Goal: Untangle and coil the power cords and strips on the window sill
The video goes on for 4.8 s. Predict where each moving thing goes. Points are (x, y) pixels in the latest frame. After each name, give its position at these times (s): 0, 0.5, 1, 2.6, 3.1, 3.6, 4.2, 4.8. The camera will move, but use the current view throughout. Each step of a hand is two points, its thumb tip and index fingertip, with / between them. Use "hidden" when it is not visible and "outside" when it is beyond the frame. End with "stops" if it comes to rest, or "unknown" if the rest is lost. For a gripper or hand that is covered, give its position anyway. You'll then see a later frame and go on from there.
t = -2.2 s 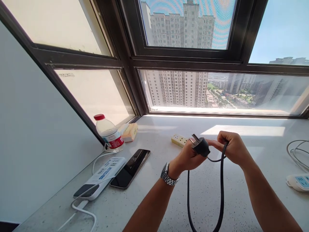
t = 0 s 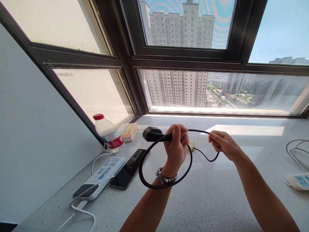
cream power strip with black cord: (190, 146) (187, 146) (183, 143) (229, 151) (227, 151) (229, 150) (225, 152) (225, 152)
left hand: (176, 124)/(185, 134) (173, 123)/(185, 134) (125, 116)/(141, 141) unknown
right hand: (210, 132)/(211, 143) (208, 132)/(211, 143) (199, 152)/(209, 152) (212, 133)/(219, 137) (211, 135)/(214, 137) (205, 149)/(209, 150) (201, 158)/(204, 155) (200, 158)/(204, 153)

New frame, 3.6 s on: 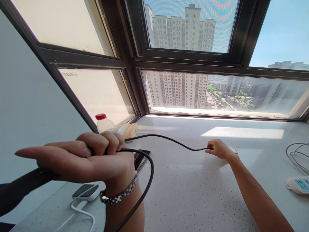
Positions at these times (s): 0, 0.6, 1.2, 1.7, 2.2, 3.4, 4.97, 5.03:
cream power strip with black cord: (231, 151) (226, 154) (226, 154) (227, 155) (227, 153) (223, 155) (226, 155) (225, 155)
left hand: (22, 146)/(81, 157) (101, 122)/(124, 144) (118, 119)/(132, 142) (119, 124)/(134, 141) (125, 121)/(135, 140) (108, 138)/(127, 143) (104, 133)/(127, 145) (111, 131)/(129, 144)
right hand: (205, 150)/(209, 152) (201, 160)/(205, 156) (200, 160)/(204, 155) (200, 159)/(204, 155) (200, 159)/(204, 154) (207, 145)/(208, 136) (241, 136)/(242, 143) (229, 139)/(229, 141)

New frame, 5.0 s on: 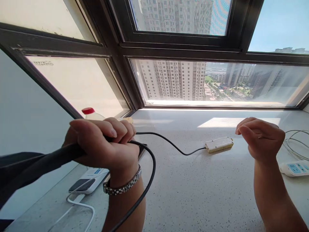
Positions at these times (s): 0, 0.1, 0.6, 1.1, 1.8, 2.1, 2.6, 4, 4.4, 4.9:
cream power strip with black cord: (219, 145) (219, 145) (215, 145) (221, 136) (223, 142) (216, 139) (192, 135) (208, 149) (210, 150) (210, 152)
left hand: (59, 126)/(107, 140) (70, 123)/(110, 139) (122, 105)/(128, 127) unknown
right hand: (236, 125)/(237, 132) (224, 129)/(224, 131) (218, 153)/(214, 138) (227, 137)/(225, 126) (229, 112)/(221, 122) (226, 115)/(216, 125) (200, 128)/(195, 136) (207, 137)/(200, 142) (202, 135)/(201, 141) (200, 138)/(201, 144)

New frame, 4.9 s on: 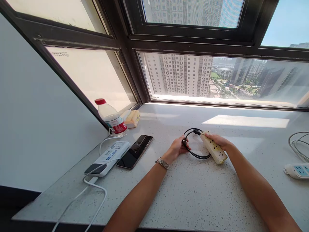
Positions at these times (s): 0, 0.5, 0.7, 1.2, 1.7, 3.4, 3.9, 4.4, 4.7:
cream power strip with black cord: (213, 148) (213, 148) (213, 148) (214, 147) (216, 143) (274, 139) stops
white and blue power strip with grey cord: (298, 171) (298, 171) (298, 171) (298, 171) (298, 171) (298, 171) (290, 172) (283, 174) (246, 166)
left hand: (183, 135)/(187, 140) (186, 136)/(188, 138) (187, 137)/(188, 138) (187, 137)/(188, 137) (189, 138)/(188, 138) stops
right hand: (204, 134)/(204, 140) (203, 134)/(205, 141) (203, 134)/(206, 141) (204, 133)/(208, 140) (208, 130)/(211, 137) (280, 135)/(286, 139) unknown

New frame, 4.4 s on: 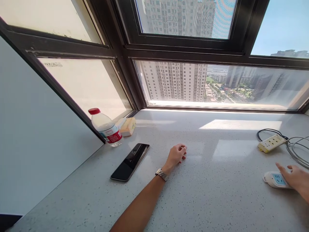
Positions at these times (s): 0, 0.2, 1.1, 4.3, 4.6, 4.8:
white and blue power strip with grey cord: (279, 180) (244, 173) (220, 167) (194, 159) (205, 174) (203, 184)
left hand: (187, 146)/(187, 149) (186, 146)/(187, 150) (208, 180)/(210, 156) (192, 165)/(193, 154) (203, 184)/(206, 169) (216, 170)/(214, 148)
right hand: (273, 163)/(280, 167) (246, 164)/(248, 162) (264, 159)/(259, 150) unknown

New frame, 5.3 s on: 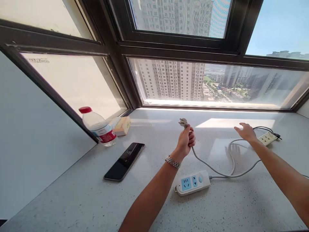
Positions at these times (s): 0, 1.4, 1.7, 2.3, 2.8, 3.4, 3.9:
cream power strip with black cord: (267, 139) (294, 152) (287, 144) (295, 153) (292, 150) (285, 144) (255, 142)
left hand: (192, 122)/(192, 132) (199, 127)/(196, 135) (198, 127)/(196, 135) (198, 127)/(196, 135) (198, 128)/(196, 136) (202, 129)/(202, 134) (211, 136)/(206, 139)
right hand: (234, 127)/(238, 125) (254, 142)/(254, 145) (276, 131)/(274, 132) (257, 140)/(258, 135) unknown

